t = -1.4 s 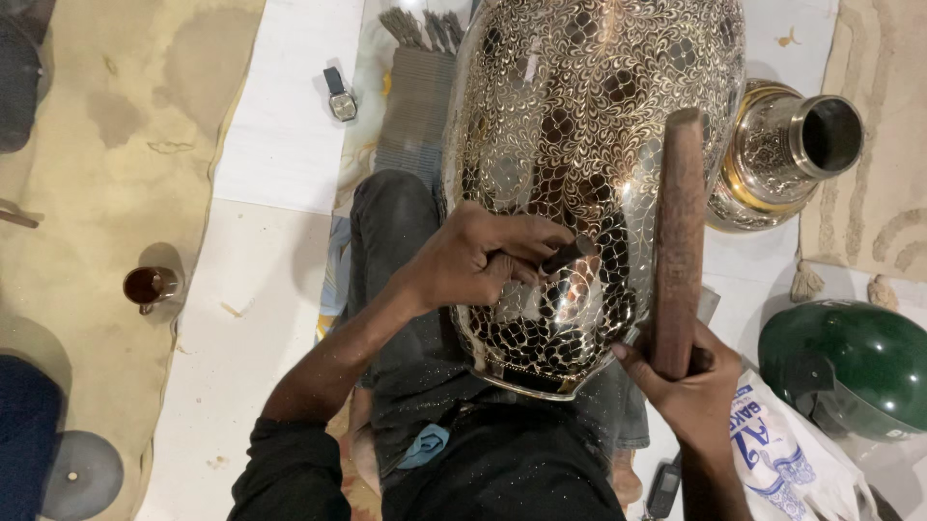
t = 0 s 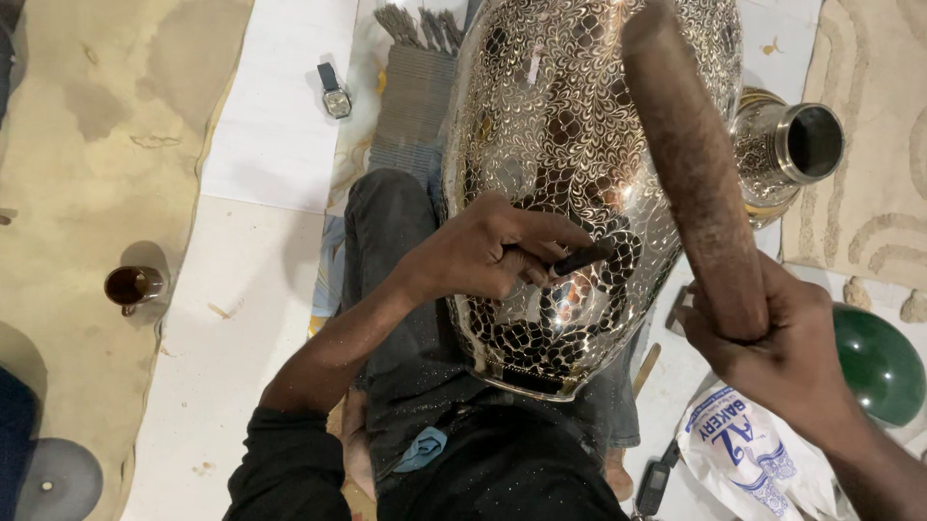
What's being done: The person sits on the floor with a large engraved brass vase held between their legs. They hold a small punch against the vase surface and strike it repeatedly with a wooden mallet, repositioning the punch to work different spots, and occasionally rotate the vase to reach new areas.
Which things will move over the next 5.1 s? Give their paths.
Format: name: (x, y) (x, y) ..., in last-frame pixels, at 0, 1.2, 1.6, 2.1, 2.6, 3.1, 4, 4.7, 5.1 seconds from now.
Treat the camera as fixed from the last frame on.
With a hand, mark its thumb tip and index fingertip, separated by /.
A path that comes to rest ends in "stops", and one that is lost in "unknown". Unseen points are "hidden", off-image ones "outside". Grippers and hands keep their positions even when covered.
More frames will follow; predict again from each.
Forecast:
wooden stick mallet: (698, 181) (637, 212) (617, 215) (699, 152) (764, 137) (615, 216) (654, 138) (613, 179) (597, 194)
small dark metal punch: (581, 259) (579, 252) (575, 251) (584, 252) (577, 243) (571, 251) (578, 242) (574, 237) (569, 240)
left hand: (521, 255)/(591, 240) (509, 268)/(586, 233) (518, 257)/(577, 242) (517, 259)/(593, 233) (517, 247)/(589, 222) (511, 270)/(578, 226) (518, 247)/(582, 222) (517, 244)/(575, 240) (524, 244)/(580, 207)
right hand: (699, 325)/(703, 293) (720, 330)/(726, 296) (696, 331)/(701, 297) (690, 306)/(701, 289) (708, 307)/(717, 295) (703, 319)/(716, 280) (697, 279)/(710, 246) (709, 291)/(723, 257) (704, 300)/(716, 259)

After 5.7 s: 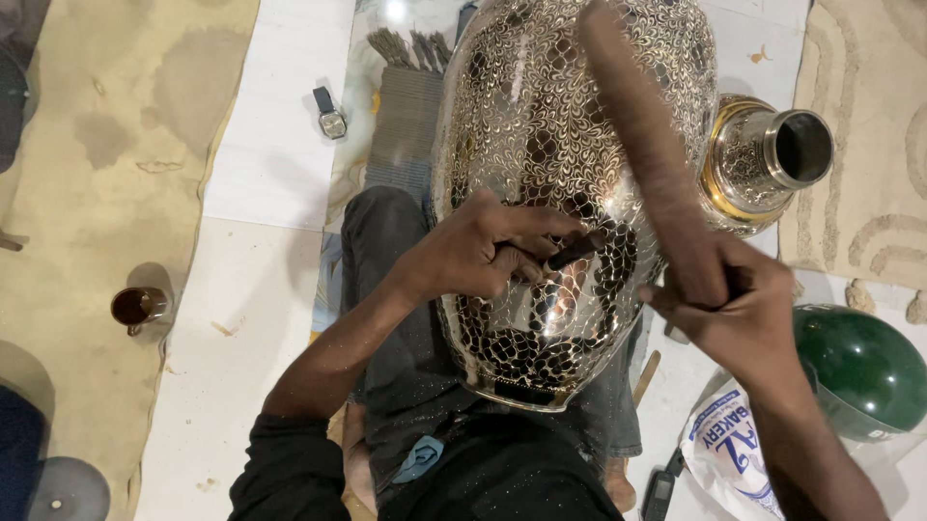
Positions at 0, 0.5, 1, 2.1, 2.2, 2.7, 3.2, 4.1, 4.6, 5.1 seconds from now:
wooden stick mallet: (655, 159) (613, 195) (710, 139) (605, 168) (638, 112) (575, 172) (583, 146) (588, 180) (663, 120) (651, 128)
small dark metal punch: (574, 250) (573, 248) (578, 250) (548, 228) (550, 224) (549, 228) (556, 226) (563, 235) stops
left hand: (515, 252)/(582, 234) (513, 247)/(585, 235) (508, 269)/(580, 234) (522, 241)/(552, 213) (514, 238)/(550, 221) (516, 252)/(550, 231) (517, 244)/(556, 225) (510, 253)/(562, 229) (513, 244)/(563, 226) (525, 249)/(561, 240)
right hand: (653, 297)/(676, 274) (690, 315)/(694, 284) (673, 298)/(711, 296) (656, 289)/(665, 243) (661, 265)/(686, 239) (688, 258)/(683, 226) (686, 266)/(699, 250) (685, 291)/(675, 267) (661, 274)/(673, 255) (694, 289)/(696, 260)

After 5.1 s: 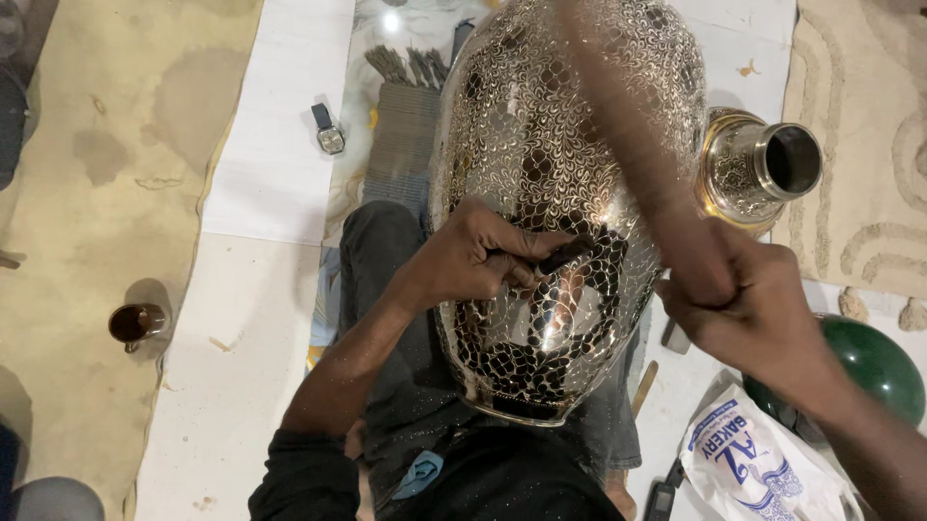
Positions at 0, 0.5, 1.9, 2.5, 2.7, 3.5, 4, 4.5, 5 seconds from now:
wooden stick mallet: (643, 145) (586, 206) (742, 124) (623, 193) (640, 162) (596, 205) (696, 290) (672, 282) (643, 253)
small dark metal punch: (562, 255) (557, 252) (553, 248) (555, 253) (552, 250) (523, 225) (599, 392) (509, 219) (527, 226)
left hand: (522, 264)/(557, 255) (501, 255)/(557, 244) (519, 254)/(552, 240) (516, 257)/(554, 241) (516, 260)/(550, 244) (515, 232)/(537, 230) (552, 429)/(642, 429) (511, 255)/(522, 225) (508, 244)/(538, 215)
right hand: (689, 302)/(690, 273) (676, 309)/(675, 281) (680, 279)/(693, 272) (689, 319)/(700, 286) (684, 305)/(697, 272) (678, 330)/(664, 291) (601, 401)/(610, 370) (594, 381)/(602, 360) (610, 368)/(627, 352)

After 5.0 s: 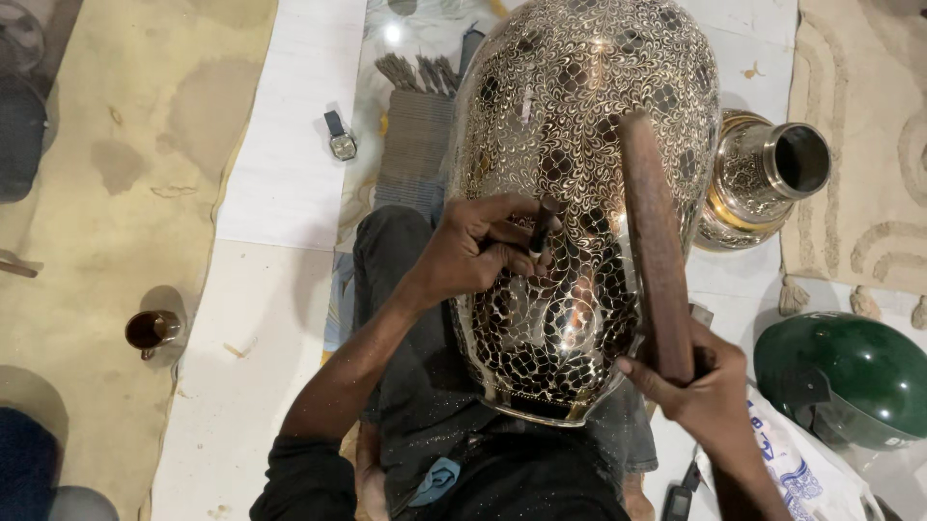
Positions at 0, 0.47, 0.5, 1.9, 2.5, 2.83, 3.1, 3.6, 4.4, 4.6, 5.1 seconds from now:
wooden stick mallet: (656, 253) (664, 193) (660, 199) (603, 151) (587, 162) (581, 189) (599, 159) (628, 161) (630, 72) (603, 83) (557, 172)
small dark metal punch: (542, 227) (557, 235) (556, 236) (556, 231) (556, 227) (553, 235) (561, 228) (524, 205) (538, 216) (537, 217) (537, 227)
left hand: (522, 246)/(553, 216) (519, 245)/(565, 220) (517, 244)/(565, 220) (514, 242)/(564, 216) (518, 243)/(561, 210) (529, 242)/(568, 215) (536, 239)/(572, 213) (513, 233)/(532, 206) (511, 232)/(538, 203) (520, 229)/(541, 210) (526, 232)/(541, 213)
right hand: (626, 369)/(642, 353) (693, 319)/(703, 279) (697, 319)/(707, 281) (681, 268)/(702, 248) (693, 267)/(710, 241) (695, 278)/(706, 253) (688, 284)/(695, 253) (679, 288)/(697, 249) (674, 228)/(682, 211) (668, 230)/(699, 210) (685, 260)/(696, 236)

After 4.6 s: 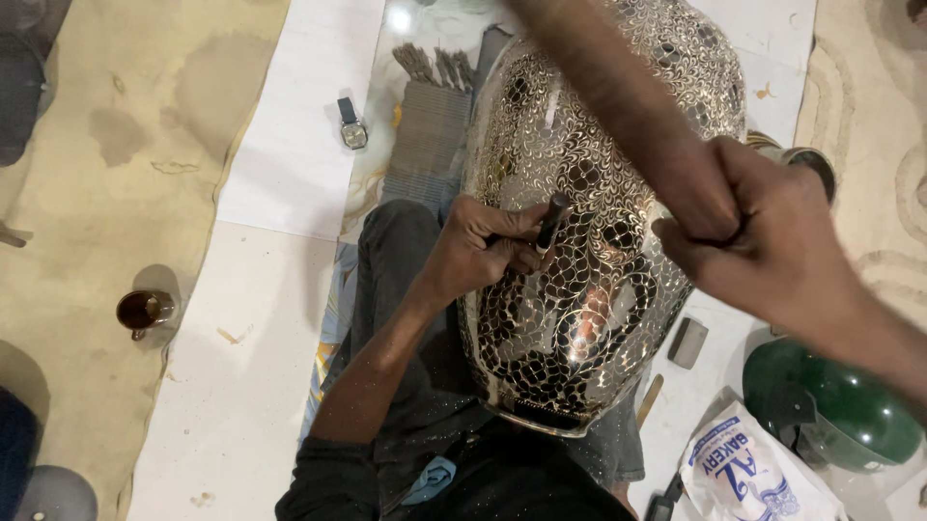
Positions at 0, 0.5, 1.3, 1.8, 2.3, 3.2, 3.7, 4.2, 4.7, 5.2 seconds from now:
wooden stick mallet: (630, 94) (573, 180) (591, 152) (597, 169) (585, 183) (651, 123) (582, 194) (591, 172) (622, 132) (642, 126)
small dark metal punch: (550, 223) (549, 233) (557, 237) (551, 229) (552, 234) (555, 235) (557, 241) (563, 229) stops
left hand: (531, 234)/(555, 217) (538, 237)/(555, 219) (529, 232)/(562, 225) (530, 236)/(561, 224) (539, 238)/(565, 217) (536, 233)/(566, 225) (540, 235)/(573, 225) stops
right hand: (682, 247)/(715, 229) (696, 278)/(708, 255) (693, 285)/(711, 250) (702, 296)/(705, 261) (696, 277)/(698, 248) (683, 278)/(703, 259) (698, 289)/(707, 248) (707, 273)/(715, 251) (688, 262)/(700, 231) (718, 261)/(726, 232)

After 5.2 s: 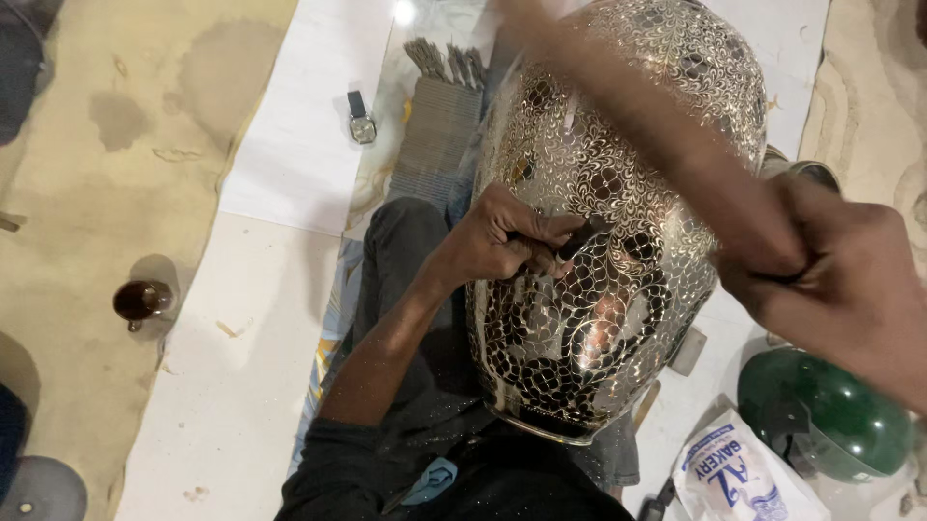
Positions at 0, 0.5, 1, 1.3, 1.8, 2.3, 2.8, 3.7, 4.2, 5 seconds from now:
wooden stick mallet: (659, 133) (638, 159) (612, 203) (620, 189) (624, 214) (703, 335) (657, 343) (676, 344) hidden hidden
small dark metal punch: (578, 240) (580, 240) (572, 244) (579, 239) (575, 247) (377, 236) (365, 266) hidden hidden (468, 70)
left hand: (546, 239)/(590, 235) (539, 237)/(594, 222) (552, 242)/(593, 226) (543, 241)/(593, 224) (555, 240)/(601, 226) (402, 235)/(384, 208) (372, 252)/(379, 249) (491, 49)/(508, 45) (557, 65)/(573, 60) (509, 19)/(516, 16)
right hand: (729, 273)/(739, 245) (718, 285)/(745, 260) (707, 305)/(720, 273) (720, 302)/(739, 275) (733, 323)/(750, 286) (646, 356)/(643, 359) (629, 376)/(635, 362) (672, 347)/(685, 318) (708, 250)/(715, 220) (722, 253)/(681, 227)

